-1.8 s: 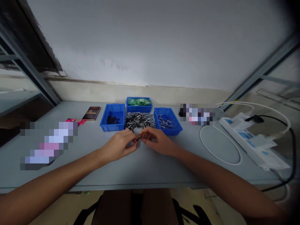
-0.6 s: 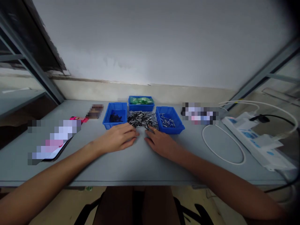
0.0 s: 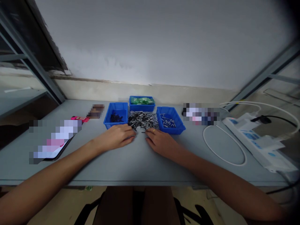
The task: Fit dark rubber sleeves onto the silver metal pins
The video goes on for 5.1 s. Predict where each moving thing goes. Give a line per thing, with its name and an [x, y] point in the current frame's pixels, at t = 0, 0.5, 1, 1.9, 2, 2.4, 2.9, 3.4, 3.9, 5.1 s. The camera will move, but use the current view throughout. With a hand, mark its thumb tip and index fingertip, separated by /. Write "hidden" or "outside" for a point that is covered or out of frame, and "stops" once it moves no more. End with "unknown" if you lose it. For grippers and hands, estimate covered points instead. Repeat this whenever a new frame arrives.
dark rubber sleeve: [144, 132] [145, 137] [142, 140] [140, 136] [140, 132] [142, 137] [142, 135] [142, 134] [140, 133] [142, 144]
left hand: [133, 138]/[135, 137] [135, 140]/[136, 139] [139, 143]/[139, 143] [137, 136]/[139, 136] [138, 136]/[139, 137] [140, 139]/[142, 139] [140, 138]/[140, 136] [138, 135]/[139, 135] [138, 134]/[139, 133] [141, 146]/[140, 145]
right hand: [147, 138]/[145, 135] [148, 137]/[148, 137] [144, 141]/[144, 142] [143, 143]/[143, 139] [145, 139]/[142, 134] [145, 139]/[142, 135] [147, 137]/[145, 136] [147, 138]/[144, 134] [147, 139]/[142, 135] [145, 147]/[140, 144]

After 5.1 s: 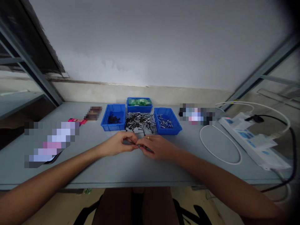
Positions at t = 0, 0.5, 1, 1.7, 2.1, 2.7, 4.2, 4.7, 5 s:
dark rubber sleeve: [139, 146] [139, 141] [138, 139] [140, 139] [138, 136] [139, 145] [137, 141] [140, 143] [131, 126]
left hand: [138, 147]/[137, 146] [137, 143]/[136, 143] [136, 141]/[136, 141] [137, 142]/[140, 138] [137, 138]/[137, 138] [138, 147]/[138, 147] [134, 141]/[136, 140] [136, 145]/[139, 143] [127, 130]/[129, 128]
right hand: [142, 148]/[137, 146] [143, 143]/[139, 140] [142, 142]/[141, 141] [141, 143]/[141, 145] [142, 142]/[138, 138] [141, 146]/[138, 146] [141, 145]/[138, 143] [139, 147]/[140, 147] [140, 146]/[137, 142]

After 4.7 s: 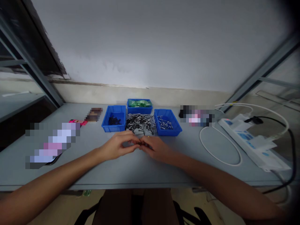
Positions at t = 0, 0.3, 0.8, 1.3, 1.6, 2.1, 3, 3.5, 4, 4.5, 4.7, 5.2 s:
dark rubber sleeve: [140, 144] [131, 127] hidden hidden hidden hidden hidden hidden hidden hidden hidden hidden
silver metal pin: hidden hidden hidden [138, 143] [139, 142] [138, 137] [139, 138] [138, 136] [137, 138] [136, 132] [135, 132] [138, 137]
left hand: [137, 146]/[139, 145] [128, 131]/[129, 129] [131, 137]/[134, 134] [135, 142]/[135, 140] [134, 144]/[134, 145] [133, 139]/[133, 139] [137, 139]/[139, 137] [137, 138]/[138, 137] [136, 139]/[136, 140] [135, 134]/[135, 134] [134, 134]/[134, 134] [135, 139]/[134, 140]
right hand: [139, 148]/[140, 149] [141, 147]/[137, 143] [143, 145]/[140, 140] [143, 143]/[141, 142] [143, 143]/[141, 143] [144, 138]/[143, 138] [142, 142]/[142, 143] [141, 143]/[139, 140] [144, 142]/[136, 136] [142, 146]/[134, 136] [141, 145]/[134, 139] [142, 139]/[141, 138]

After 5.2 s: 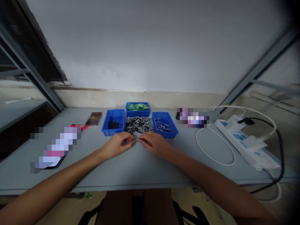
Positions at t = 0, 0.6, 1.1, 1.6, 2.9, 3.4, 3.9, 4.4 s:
silver metal pin: [136, 140] [136, 139] [137, 141] [138, 142] [138, 144] [137, 138] [151, 124] hidden
left hand: [134, 143]/[133, 143] [131, 140]/[132, 140] [132, 142]/[134, 141] [134, 145]/[135, 146] [135, 148]/[136, 149] [131, 139]/[134, 138] [129, 141]/[133, 130] [132, 147]/[135, 144]
right hand: [141, 142]/[139, 141] [143, 140]/[141, 141] [141, 144]/[140, 144] [142, 142]/[139, 142] [142, 143]/[140, 143] [142, 141]/[140, 140] [153, 127]/[152, 126] [157, 126]/[154, 122]

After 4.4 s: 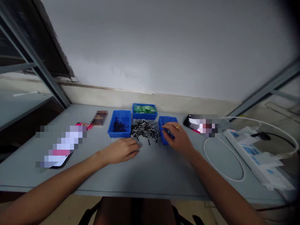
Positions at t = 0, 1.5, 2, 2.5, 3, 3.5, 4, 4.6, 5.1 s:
left hand: [137, 153]/[141, 150] [135, 148]/[135, 148] [143, 157]/[146, 159] [143, 155]/[146, 158] [136, 152]/[137, 153] [137, 148]/[138, 149] [137, 144]/[139, 145] [137, 143]/[140, 141] [139, 146]/[140, 148]
right hand: [165, 133]/[162, 129] [151, 142]/[142, 141] [143, 151]/[137, 152] [144, 155]/[138, 157] [146, 153]/[140, 154] [145, 149]/[139, 150] [143, 147]/[136, 146] [144, 149]/[137, 146] [144, 148]/[139, 145]

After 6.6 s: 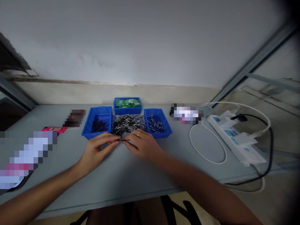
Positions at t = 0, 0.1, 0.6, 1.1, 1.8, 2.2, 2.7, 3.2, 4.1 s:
dark rubber sleeve: [121, 140] [121, 144] [122, 148] [121, 151] [124, 150] [122, 141] [110, 133] [94, 120] hidden
left hand: [117, 143]/[121, 139] [117, 146]/[121, 143] [122, 149]/[122, 149] [122, 154]/[121, 154] [122, 154]/[123, 157] [118, 143]/[119, 142] [108, 137]/[111, 134] [92, 120]/[93, 118] [95, 169]/[105, 149]
right hand: [124, 143]/[125, 142] [122, 147]/[125, 145] [126, 147]/[119, 146] [125, 153]/[120, 152] [126, 149]/[118, 146] [126, 143]/[126, 142] [127, 141]/[124, 134] [124, 152]/[122, 148] [123, 148]/[123, 142]

